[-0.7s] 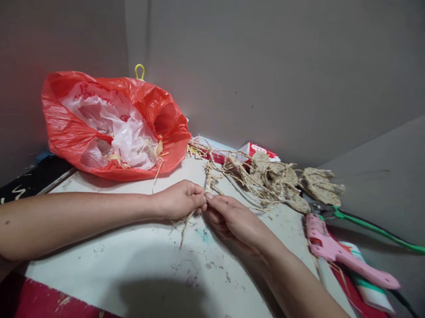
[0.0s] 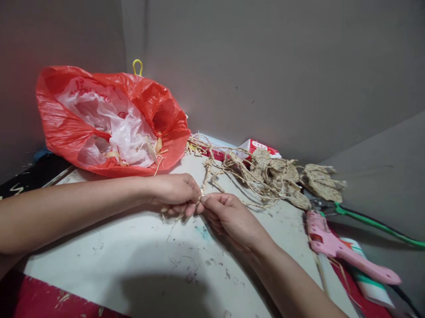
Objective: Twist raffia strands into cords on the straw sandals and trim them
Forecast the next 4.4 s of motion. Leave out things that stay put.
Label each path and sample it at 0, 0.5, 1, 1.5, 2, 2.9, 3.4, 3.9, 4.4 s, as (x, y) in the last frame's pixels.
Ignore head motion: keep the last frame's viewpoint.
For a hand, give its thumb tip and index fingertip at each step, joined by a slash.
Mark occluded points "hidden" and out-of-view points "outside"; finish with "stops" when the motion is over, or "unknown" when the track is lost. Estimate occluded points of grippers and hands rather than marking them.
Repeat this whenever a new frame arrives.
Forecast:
twisted raffia cord: (202, 193) (203, 191) (208, 186) (203, 189) (201, 196) (198, 198) (203, 196) (207, 190) (206, 191)
left hand: (201, 204)/(201, 215) (200, 211)/(203, 214) (204, 190)/(191, 193) (195, 179)/(193, 187) (198, 196)/(192, 206) (200, 205)/(195, 209) (207, 203)/(197, 201) (215, 199)/(198, 198) (213, 198)/(197, 200)
right hand: (199, 197)/(205, 212) (197, 195)/(214, 215) (208, 188)/(214, 201) (202, 192)/(204, 203) (200, 199)/(205, 211) (206, 204)/(211, 217) (203, 209)/(203, 221) (210, 203)/(203, 212) (208, 208)/(204, 213)

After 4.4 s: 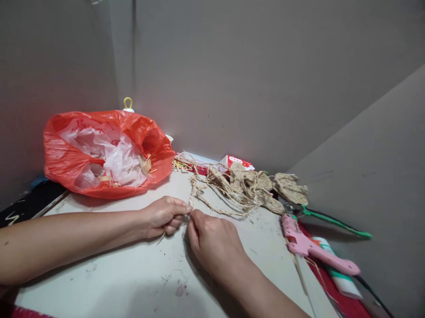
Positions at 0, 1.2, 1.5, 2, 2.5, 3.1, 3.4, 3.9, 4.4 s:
twisted raffia cord: (191, 205) (187, 204) (189, 204) (186, 202) (187, 206) (184, 204) (182, 209) (177, 213) (174, 209)
left hand: (196, 211)/(183, 214) (192, 211)/(187, 220) (192, 214)/(186, 218) (181, 207)/(179, 216) (175, 251)/(178, 252) (182, 210)/(187, 201) (178, 210)/(179, 221) (172, 188)/(169, 194) (185, 181)/(181, 178)
right hand: (194, 221)/(191, 226) (184, 207)/(196, 223) (189, 209)/(201, 224) (186, 206)/(190, 218) (184, 206)/(187, 214) (180, 207)/(189, 218) (178, 209)/(182, 218) (174, 215)/(176, 229) (171, 218)/(174, 232)

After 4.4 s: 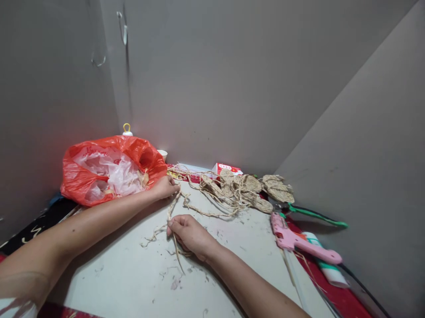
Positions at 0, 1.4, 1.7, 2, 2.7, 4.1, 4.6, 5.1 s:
twisted raffia cord: (170, 216) (184, 202) (181, 204) (181, 205) (178, 211) (177, 217) (177, 213) (176, 218)
left hand: (179, 190)/(176, 188) (187, 180)/(188, 180) (187, 182)/(189, 178) (188, 185)/(190, 184) (183, 214)/(179, 226) (178, 221)/(175, 227) (180, 219)/(173, 223) (182, 221)/(175, 225)
right hand: (166, 222)/(169, 234) (183, 207)/(184, 217) (183, 210)/(182, 219) (182, 210)/(181, 221) (175, 213)/(180, 225) (182, 221)/(191, 229) (178, 229)/(178, 229) outside

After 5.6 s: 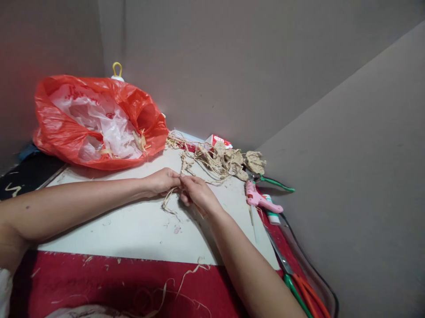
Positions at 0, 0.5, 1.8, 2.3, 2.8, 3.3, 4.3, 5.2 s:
twisted raffia cord: (181, 176) (184, 179) (184, 180) (185, 181) (185, 181) (183, 182) (183, 185) (181, 181)
loose raffia strand: (191, 271) (191, 271) (191, 271) (188, 275) (189, 265) (175, 293) hidden (159, 185)
left hand: (189, 185)/(182, 191) (190, 182)/(184, 188) (166, 156)/(163, 158) (201, 263)/(191, 261) (213, 256)/(206, 256) (161, 216)/(160, 224) unknown
right hand: (178, 174)/(179, 187) (182, 177)/(191, 191) (184, 182)/(189, 191) (184, 182)/(189, 192) (184, 182)/(190, 192) (182, 183)/(189, 194) (181, 185)/(189, 195) (181, 181)/(186, 193)

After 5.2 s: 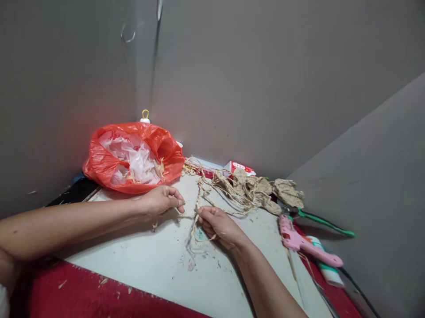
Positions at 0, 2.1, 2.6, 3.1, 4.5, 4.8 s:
loose raffia strand: (174, 210) (189, 217) (184, 214) (180, 222) hidden hidden
left hand: (188, 203)/(183, 204) (196, 207)/(197, 210) (194, 204)/(183, 210) (195, 214)/(190, 219) (193, 220)/(195, 221) (199, 225)/(200, 224)

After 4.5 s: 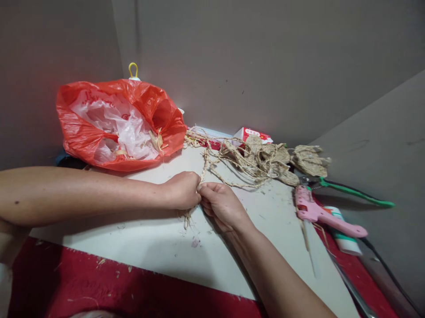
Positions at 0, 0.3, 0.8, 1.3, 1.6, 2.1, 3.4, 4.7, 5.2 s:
left hand: (195, 197)/(197, 197) (202, 203)/(203, 201) (201, 190)/(201, 191) (200, 188)/(192, 193) (202, 186)/(192, 192) (200, 187)/(190, 193) (206, 187)/(197, 194) (198, 200)/(197, 210) (195, 198)/(196, 200)
right hand: (195, 185)/(206, 198) (198, 186)/(206, 196) (195, 183)/(203, 196) (197, 188)/(202, 199) (197, 187)/(203, 199) (201, 187)/(204, 200) (193, 190)/(192, 193) (195, 189)/(206, 201) (195, 187)/(200, 196)

